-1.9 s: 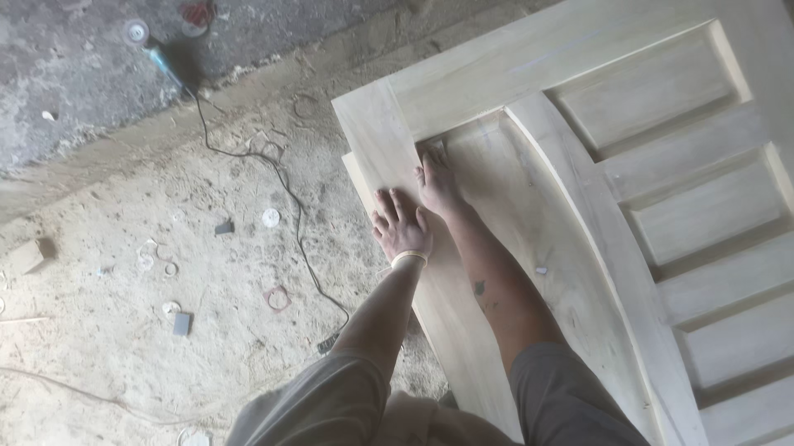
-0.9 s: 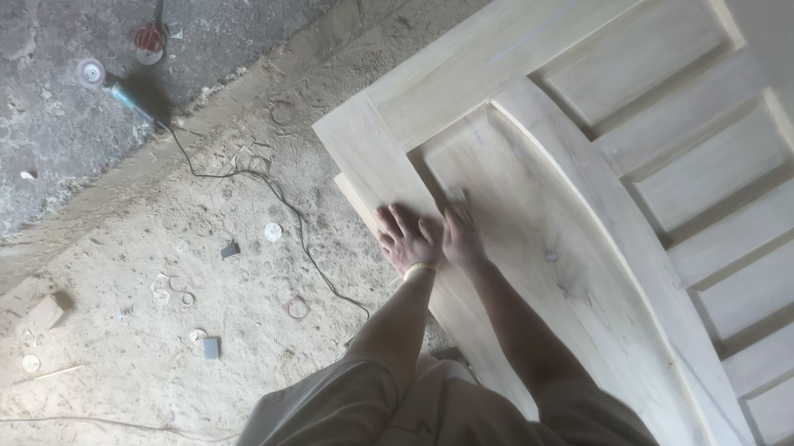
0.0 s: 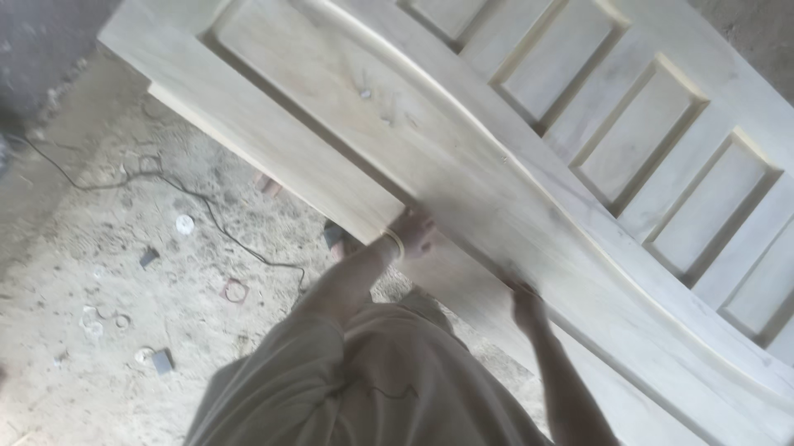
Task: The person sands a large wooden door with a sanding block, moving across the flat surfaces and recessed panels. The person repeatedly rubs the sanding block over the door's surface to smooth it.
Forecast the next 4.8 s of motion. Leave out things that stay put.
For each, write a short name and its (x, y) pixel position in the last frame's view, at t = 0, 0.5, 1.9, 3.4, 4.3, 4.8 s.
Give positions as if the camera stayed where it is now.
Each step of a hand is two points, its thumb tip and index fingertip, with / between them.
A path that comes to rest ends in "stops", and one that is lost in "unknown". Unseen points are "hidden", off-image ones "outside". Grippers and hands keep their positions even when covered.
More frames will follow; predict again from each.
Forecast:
small sandpaper sanding block: (516, 278) (502, 234) (303, 91) (483, 216) (551, 282) (534, 292)
left hand: (429, 239)/(433, 214) (380, 192)/(378, 147) (263, 119)/(221, 62) (438, 230)/(447, 199) (450, 254)/(454, 217) (509, 301)/(518, 268)
right hand: (517, 282)/(506, 269) (499, 238)/(490, 232) (308, 112)/(298, 101) (470, 234)/(470, 217) (553, 291)/(540, 270) (544, 290)/(536, 269)

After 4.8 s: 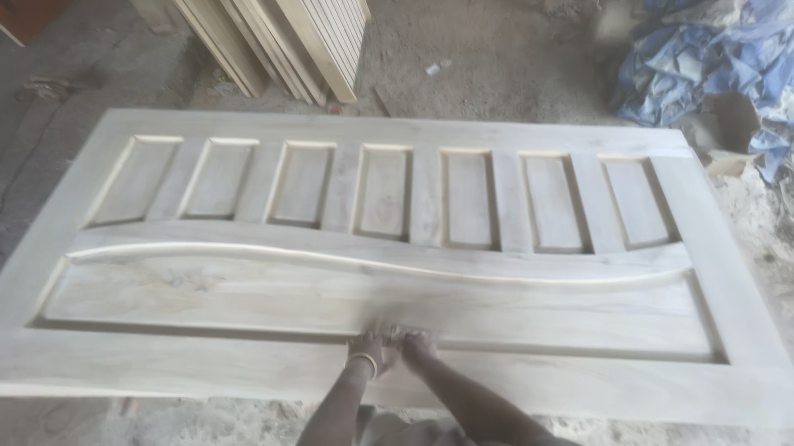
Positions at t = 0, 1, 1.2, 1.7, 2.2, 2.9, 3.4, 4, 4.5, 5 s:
small sandpaper sanding block: (404, 333) (656, 341) (633, 341) (694, 335) (595, 337) (425, 324) (398, 324) (480, 324) (314, 307) (187, 295)
left hand: (387, 355)/(380, 323) (486, 362)/(474, 343) (480, 361)/(465, 339) (494, 349)/(477, 334) (504, 358)/(492, 337) (381, 351)/(359, 320) (350, 360)/(331, 324) (313, 357)/(294, 324) (246, 326)/(223, 309) (177, 324)/(127, 318)
right hand: (409, 325)/(394, 314) (673, 353)/(641, 334) (640, 345)/(614, 324) (690, 336)/(678, 337) (595, 339)/(582, 340) (431, 331)/(421, 331) (398, 331)/(383, 320) (478, 330)/(471, 334) (315, 319)/(308, 318) (183, 307)/(184, 308)

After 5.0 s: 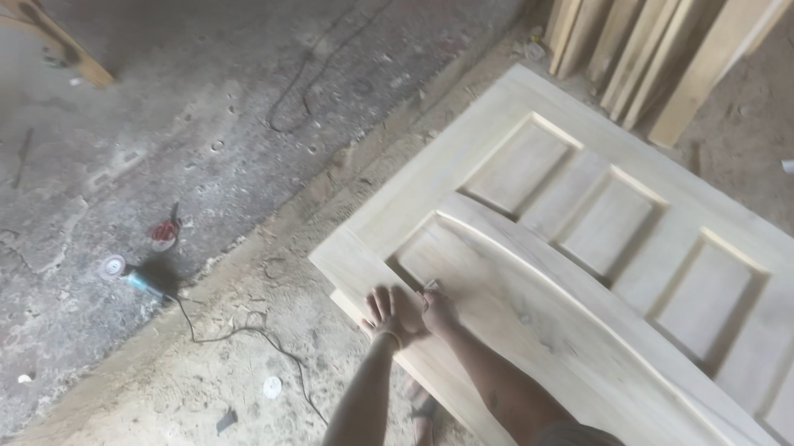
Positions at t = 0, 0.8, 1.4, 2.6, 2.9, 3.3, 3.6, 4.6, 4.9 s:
small sandpaper sanding block: (432, 287) (523, 339) (552, 289) (426, 200) (447, 213) (433, 201) (414, 200) (596, 340) outside
left hand: (432, 334)/(388, 283) (427, 303)/(386, 265) (423, 299)/(393, 281) (430, 304)/(398, 288) (429, 305)/(398, 289) (424, 301)/(393, 285) (427, 303)/(396, 286) (419, 292)/(390, 279) (562, 325)/(539, 292)
right hand: (423, 297)/(421, 295) (532, 356)/(522, 342) (553, 311)/(543, 295) (426, 215)/(415, 207) (448, 231)/(439, 220) (437, 222)/(424, 212) (430, 217)/(415, 206) (585, 366)/(579, 344) outside

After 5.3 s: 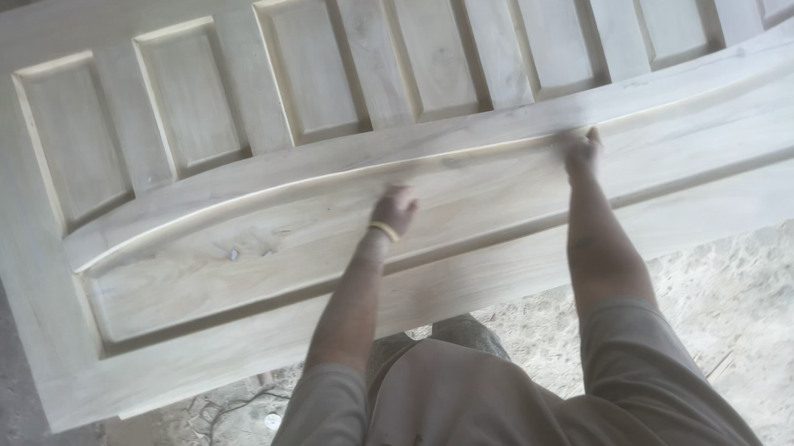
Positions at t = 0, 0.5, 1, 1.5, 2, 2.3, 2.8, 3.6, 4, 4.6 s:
small sandpaper sanding block: (579, 139) (406, 157) (511, 145) (701, 99) (788, 73) outside outside (687, 110) (553, 131) (417, 117)
left hand: (416, 200)/(410, 188) (310, 213)/(271, 186) (309, 210)/(267, 178) (566, 169)/(572, 131) (566, 162)/(577, 122) (559, 162)/(570, 122) (568, 156)/(580, 115) (579, 154)/(587, 116) (466, 178)/(459, 141) (336, 194)/(291, 179)
right hand: (584, 135)/(594, 121) (390, 145)/(416, 142) (499, 138)/(521, 134) (695, 89)/(704, 84) (784, 66)/outside (792, 50)/outside (792, 48)/outside (685, 95)/(708, 94) (535, 117)/(559, 112) (403, 111)/(395, 113)

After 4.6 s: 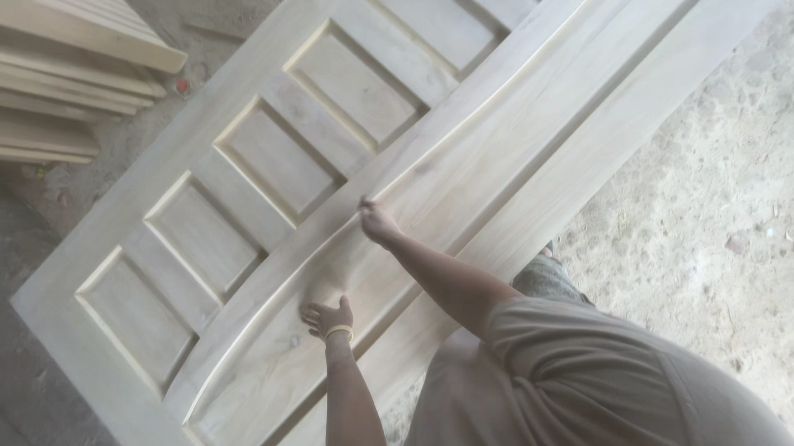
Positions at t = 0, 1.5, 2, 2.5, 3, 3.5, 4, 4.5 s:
small sandpaper sanding block: (370, 207) outside (567, 46) (433, 174) (299, 281) (237, 365) (350, 251) (545, 136)
left hand: (343, 294)/(304, 301) (579, 125)/(570, 90) (555, 135)/(539, 110) (401, 304)/(373, 298) (348, 384)/(320, 386) (350, 376)/(321, 378) (353, 387)/(348, 393) (568, 234)/(551, 235)
right hand: (355, 210)/(352, 213) outside (556, 68)/(552, 43) (431, 201)/(413, 187) (314, 307)/(293, 303) (257, 381)/(239, 388) (368, 259)/(344, 272) (572, 141)/(544, 152)

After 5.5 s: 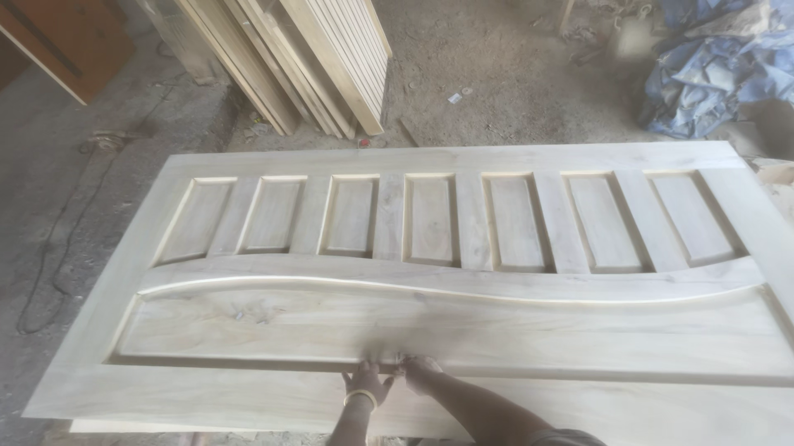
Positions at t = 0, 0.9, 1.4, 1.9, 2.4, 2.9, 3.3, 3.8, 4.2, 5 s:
small sandpaper sanding block: (395, 362) (635, 377) (781, 387) (709, 392) (669, 377) (702, 376) (525, 353) (654, 368) (760, 360) (752, 311)
left hand: (397, 372)/(378, 355) (556, 412)/(533, 374) (560, 410)/(526, 379) (602, 420)/(576, 384) (634, 418)/(606, 387) (533, 401)/(511, 372) (474, 388)/(458, 355) (480, 368)/(461, 355) (548, 394)/(530, 382) (563, 399)/(533, 375)
right hand: (408, 368)/(400, 368) (657, 370)/(629, 355) (756, 382)/(736, 372) (720, 397)/(688, 392) (691, 391)/(669, 382) (711, 374)/(687, 370) (528, 357)/(513, 351) (654, 376)/(637, 375) (759, 363)/(743, 356) (746, 318)/(728, 306)

